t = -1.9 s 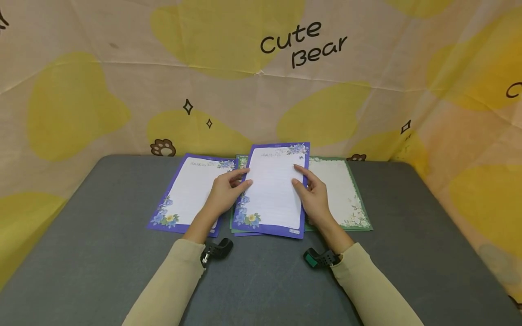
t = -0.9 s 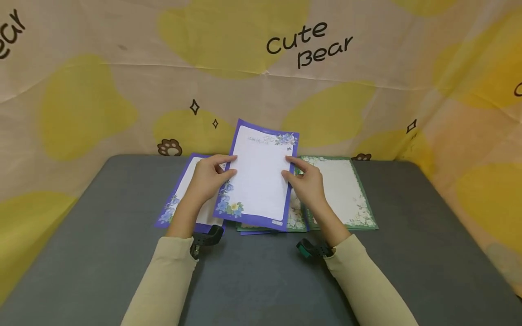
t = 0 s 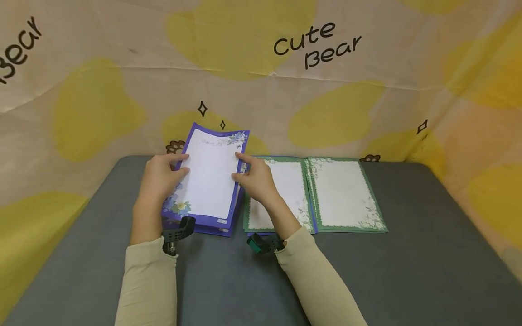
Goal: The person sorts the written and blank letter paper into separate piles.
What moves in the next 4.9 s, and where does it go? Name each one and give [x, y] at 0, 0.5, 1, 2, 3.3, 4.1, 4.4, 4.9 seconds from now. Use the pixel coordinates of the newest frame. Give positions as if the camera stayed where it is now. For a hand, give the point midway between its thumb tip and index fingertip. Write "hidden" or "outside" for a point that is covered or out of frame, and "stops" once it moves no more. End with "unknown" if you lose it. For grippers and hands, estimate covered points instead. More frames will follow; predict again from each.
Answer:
purple-bordered floral letter sheet: [209, 176] [212, 185] [214, 192] [212, 193] [208, 192] stops
left hand: [184, 162] [186, 172] [189, 179] [185, 176] [269, 193] [269, 193] [267, 189] [272, 189]
right hand: [230, 164] [232, 176] [236, 182] [233, 183] [283, 193] [284, 193] [296, 177] [300, 172]

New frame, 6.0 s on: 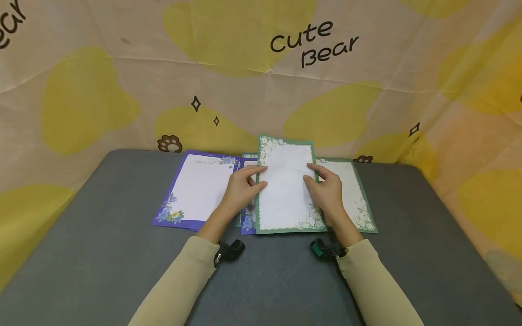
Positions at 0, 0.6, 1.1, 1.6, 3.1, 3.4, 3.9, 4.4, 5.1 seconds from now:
green-bordered floral letter sheet: [288, 185] [320, 186] [342, 186] [338, 191] [333, 193] [340, 195] stops
purple-bordered floral letter sheet: [249, 216] [249, 216] [249, 216] [249, 216] [249, 216] [249, 216] [273, 196] stops
left hand: [264, 175] [293, 173] [313, 176] [311, 185] [260, 190] unknown
right hand: [303, 169] [340, 164] [362, 167] [356, 178] [351, 181] [339, 173] [279, 197] [279, 196] [292, 172]

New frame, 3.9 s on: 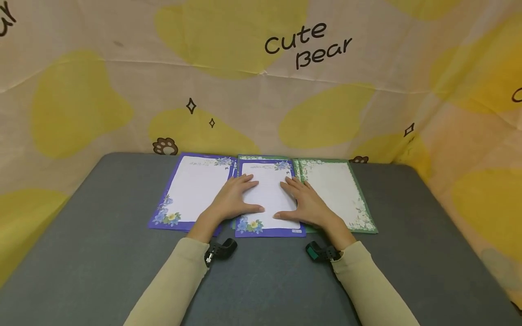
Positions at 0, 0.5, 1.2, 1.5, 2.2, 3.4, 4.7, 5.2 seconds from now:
purple-bordered floral letter sheet: [269, 197] [271, 194] [275, 195] [279, 189] [276, 185] [211, 171] [201, 191] [202, 191]
left hand: [257, 195] [258, 194] [258, 187] [256, 183] [251, 173] [187, 158] [176, 176] [174, 173]
right hand: [275, 197] [275, 197] [288, 172] [288, 172] [289, 173] [240, 158] [222, 187] [221, 181]

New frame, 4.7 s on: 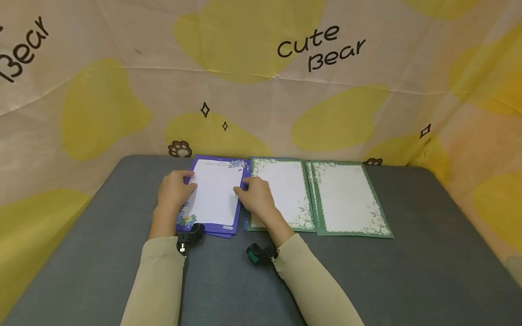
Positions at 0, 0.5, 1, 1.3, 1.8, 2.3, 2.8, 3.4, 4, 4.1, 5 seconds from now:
left hand: [190, 178] [188, 175] [191, 173] [190, 173] [187, 174] [184, 175] [225, 169] [257, 182] [268, 199] [268, 199] [264, 191]
right hand: [234, 189] [233, 183] [231, 180] [226, 177] [231, 174] [227, 176] [252, 191] [295, 186] [290, 195] [290, 196] [301, 180]

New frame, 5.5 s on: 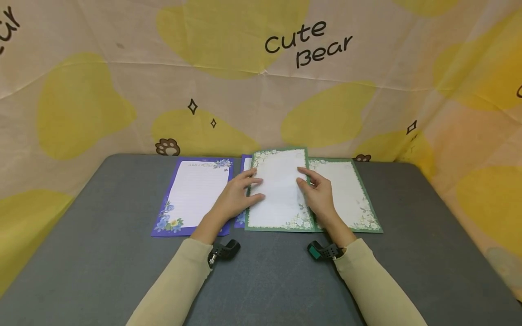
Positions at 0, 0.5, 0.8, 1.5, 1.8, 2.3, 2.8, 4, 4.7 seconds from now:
green-bordered floral letter sheet: [279, 189] [277, 184] [281, 183] [316, 180] [338, 180] [341, 187] [338, 193] [341, 194] [344, 191]
left hand: [259, 187] [252, 175] [256, 174] [290, 172] [312, 171] [313, 178] [312, 189] [266, 179] [254, 183]
right hand: [295, 173] [294, 171] [298, 169] [335, 161] [359, 159] [361, 169] [352, 182] stops

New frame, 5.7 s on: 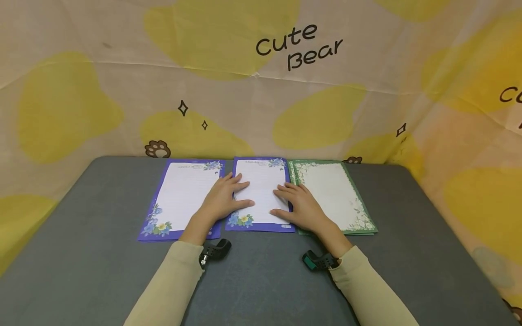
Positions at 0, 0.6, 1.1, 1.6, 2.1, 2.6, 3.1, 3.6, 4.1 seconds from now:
purple-bordered floral letter sheet: [261, 194] [262, 193] [263, 192] [264, 183] [267, 183] [269, 184] [251, 186] [207, 191] [193, 195]
left hand: [248, 192] [249, 194] [249, 194] [233, 171] [237, 172] [238, 172] [220, 177] [177, 182] [165, 185]
right hand: [269, 202] [280, 190] [282, 188] [287, 181] [291, 176] [293, 175] [276, 178] [232, 182] [216, 186]

